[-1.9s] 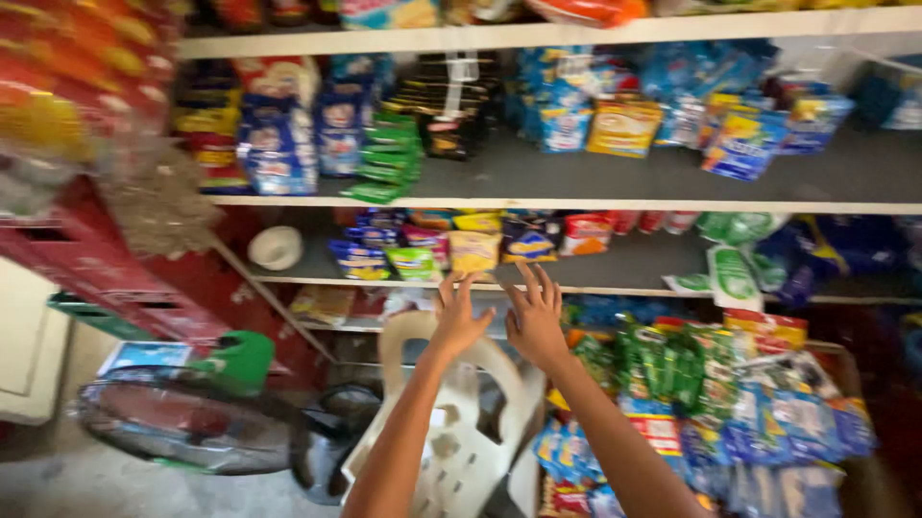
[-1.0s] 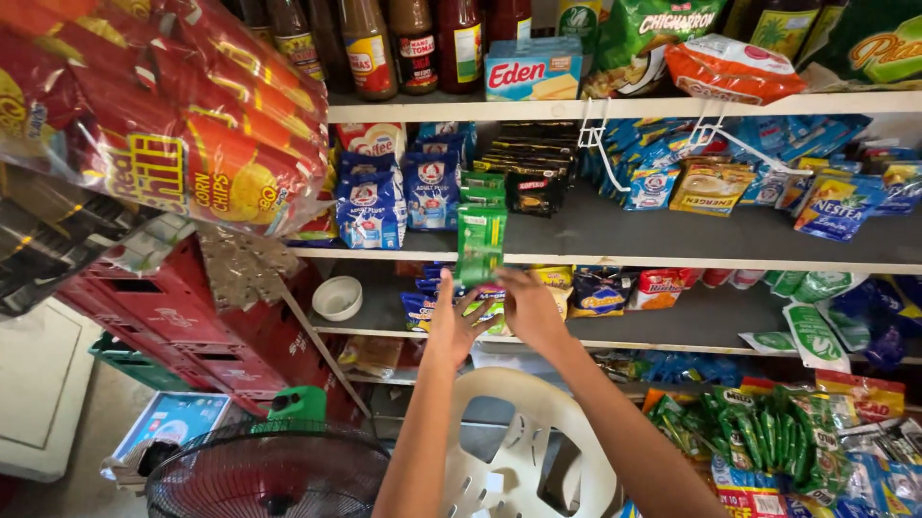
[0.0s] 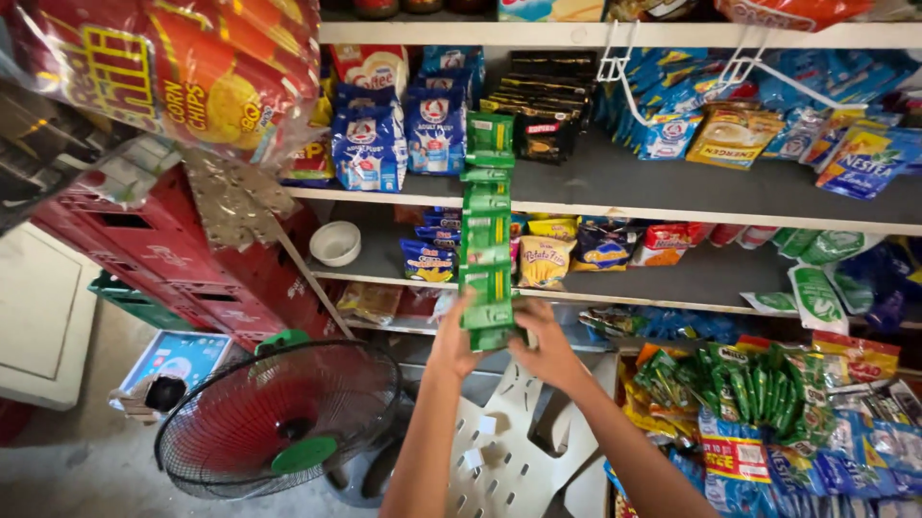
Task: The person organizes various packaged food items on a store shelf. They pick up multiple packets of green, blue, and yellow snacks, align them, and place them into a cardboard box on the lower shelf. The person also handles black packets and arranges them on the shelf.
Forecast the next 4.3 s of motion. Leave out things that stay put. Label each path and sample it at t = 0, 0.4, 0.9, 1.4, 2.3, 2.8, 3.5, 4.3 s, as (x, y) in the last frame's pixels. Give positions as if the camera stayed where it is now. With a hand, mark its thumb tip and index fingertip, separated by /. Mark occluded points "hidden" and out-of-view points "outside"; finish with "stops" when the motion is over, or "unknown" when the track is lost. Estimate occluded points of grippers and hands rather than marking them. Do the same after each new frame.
green Milo sachet strip: (487, 245) (497, 251) (500, 251) (503, 269) (500, 279) (508, 316) (515, 324) (728, 406)
left hand: (467, 288)/(495, 287) (501, 330)/(502, 314) (452, 308)/(498, 303) (520, 351)/(512, 327) (501, 312)/(503, 310) (508, 374)/(497, 354) (489, 318)/(497, 308) (682, 416)/(655, 390)
right hand: (512, 333)/(503, 313) (532, 267)/(519, 271) (508, 312)/(503, 303) (576, 322)/(556, 345) (523, 357)/(520, 344) (527, 288)/(503, 301) (556, 365)/(548, 365) (738, 429)/(760, 395)

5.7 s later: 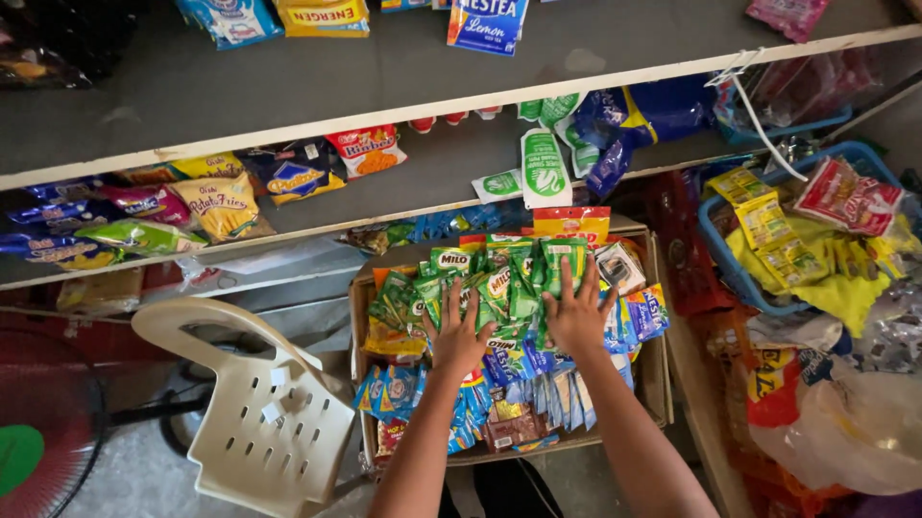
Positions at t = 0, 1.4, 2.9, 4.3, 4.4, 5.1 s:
green Milo sachet strip: (530, 281) (556, 383) stops
Nestea lemon sachet strip: (487, 23) (487, 23) (370, 60) (384, 69) (385, 84) (410, 161)
light blue sachet strip: outside outside outside (547, 96) (546, 105) (553, 118)
left hand: (493, 323)/(474, 289) (447, 103)/(434, 53) (430, 98)/(395, 29) (429, 82)/(355, 26) (427, 95)/(360, 33) (476, 157)/(401, 114)
right hand: (548, 290)/(566, 255) (496, 97)/(516, 30) outside (582, 108)/(566, 67) (573, 124)/(572, 103) (497, 133)/(471, 150)

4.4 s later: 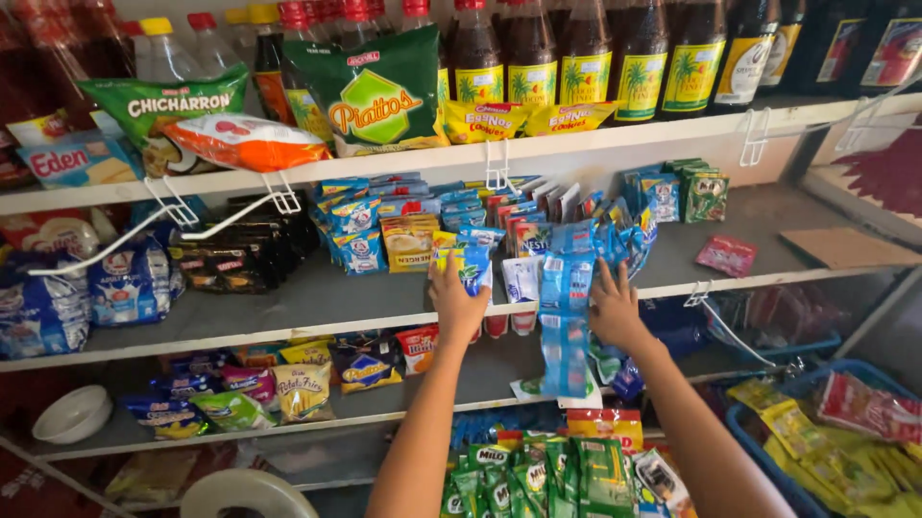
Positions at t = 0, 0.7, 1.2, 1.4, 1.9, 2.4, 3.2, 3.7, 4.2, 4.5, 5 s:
Nestea lemon sachet strip: (464, 269) (485, 303) (509, 391) (539, 422) (634, 436) (566, 455) (571, 477) (548, 497) stops
light blue sachet strip: (571, 288) (575, 282) (575, 282) (575, 282) (575, 282) (575, 282) (589, 288) (616, 304) (647, 385) (655, 420) (702, 392)
left hand: (485, 284)/(446, 246) (522, 319)/(470, 290) (532, 453)/(492, 399) (552, 489)/(500, 411) outside/(572, 439) (446, 503)/(451, 430) (592, 495)/(548, 445) (584, 423)/(541, 397) outside outside/(566, 514) (619, 492)/(606, 464)
right hand: (594, 310)/(591, 295) (536, 306)/(517, 319) (517, 382)/(520, 346) (545, 422)/(550, 381) (669, 431)/(657, 419) (676, 477)/(665, 482) (589, 398)/(602, 361) (584, 407)/(584, 402) (595, 368)/(579, 370) (603, 405)/(594, 384) outside

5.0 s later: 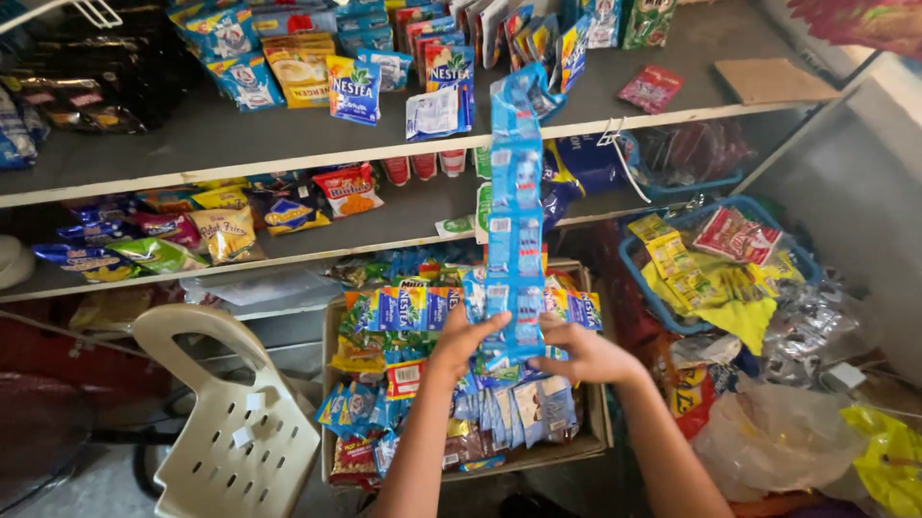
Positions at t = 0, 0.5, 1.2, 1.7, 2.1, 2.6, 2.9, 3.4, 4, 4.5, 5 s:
light blue sachet strip: (516, 237) (457, 313) hidden hidden hidden hidden hidden (436, 232) (462, 222) (458, 228) (391, 286)
left hand: (507, 317)/(503, 296) (457, 366)/(450, 342) (379, 338)/(379, 318) (270, 315)/(271, 277) (217, 265)/(172, 228) (333, 381)/(252, 296) (372, 333)/(308, 279) (467, 361)/(463, 295) (448, 333)/(464, 292) (463, 350)/(462, 290) (449, 246)/(442, 237)
right hand: (533, 370)/(523, 354) (494, 273)/(504, 248) (371, 226)/(378, 156) (336, 284)/(318, 237) (245, 320)/(264, 268) (265, 255)/(276, 236) (380, 241)/(383, 230) (539, 285)/(582, 254) (487, 328)/(500, 257) (489, 327)/(505, 260) (478, 233)/(478, 209)

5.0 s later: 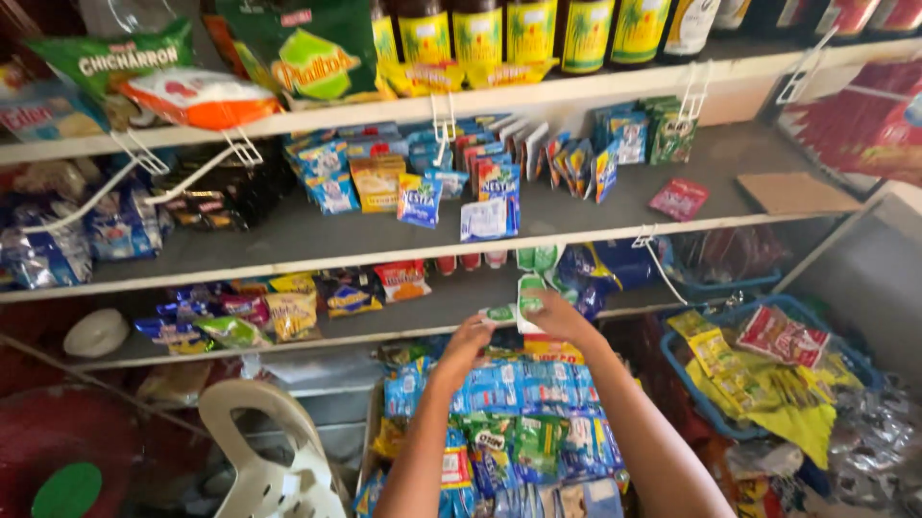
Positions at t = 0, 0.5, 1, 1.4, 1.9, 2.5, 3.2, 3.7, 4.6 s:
Nestea apple sachet strip: (493, 206) (489, 215) (493, 224) (502, 274) (514, 325) (505, 290) (498, 310) (499, 298) (489, 329)
left hand: (496, 333)/(489, 324) (476, 259)/(480, 253) (462, 252)/(475, 245) (493, 332)/(509, 323) (495, 439)/(503, 414) (483, 367)/(509, 357) (508, 457)/(485, 411) (528, 383)/(522, 364) (496, 459)/(493, 455)
right hand: (523, 320)/(523, 298) (499, 247)/(501, 226) (518, 291)/(510, 271) (542, 321)/(518, 329) (537, 310)/(533, 313) (543, 395)/(534, 388) (509, 342)/(505, 337) (540, 423)/(541, 406) (507, 371)/(517, 350)

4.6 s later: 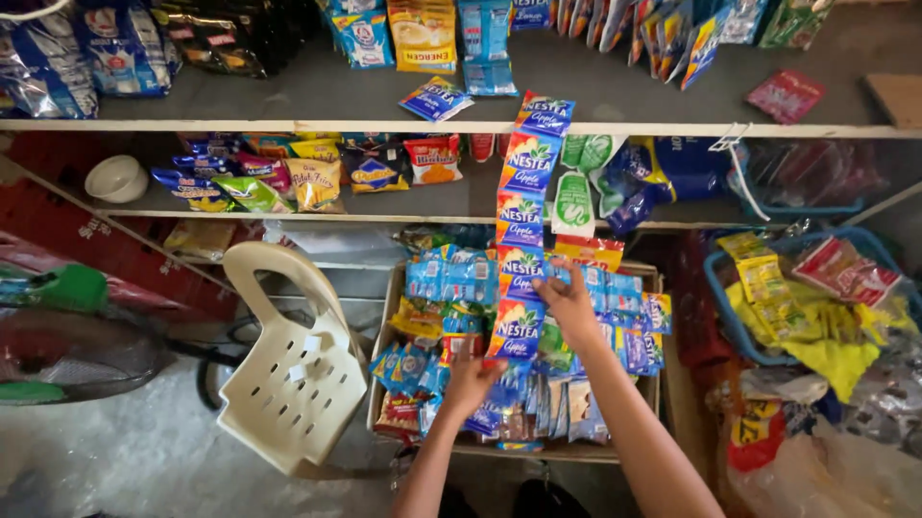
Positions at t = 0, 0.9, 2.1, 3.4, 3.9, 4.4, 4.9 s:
Nestea apple sachet strip: (523, 237) (404, 329) (362, 306) (543, 279) (545, 285) (530, 293) (517, 306)
left hand: (507, 365)/(505, 361) (399, 333)/(407, 323) (410, 249)/(404, 239) (534, 350)/(533, 274) (525, 354)/(527, 285) (513, 321)/(506, 273) (419, 195)/(426, 180)
right hand: (535, 284)/(550, 263) (429, 366)/(405, 312) (373, 277)/(385, 250) (670, 328)/(678, 325) (559, 308)/(580, 276) (560, 292)/(571, 269) (433, 160)/(424, 120)

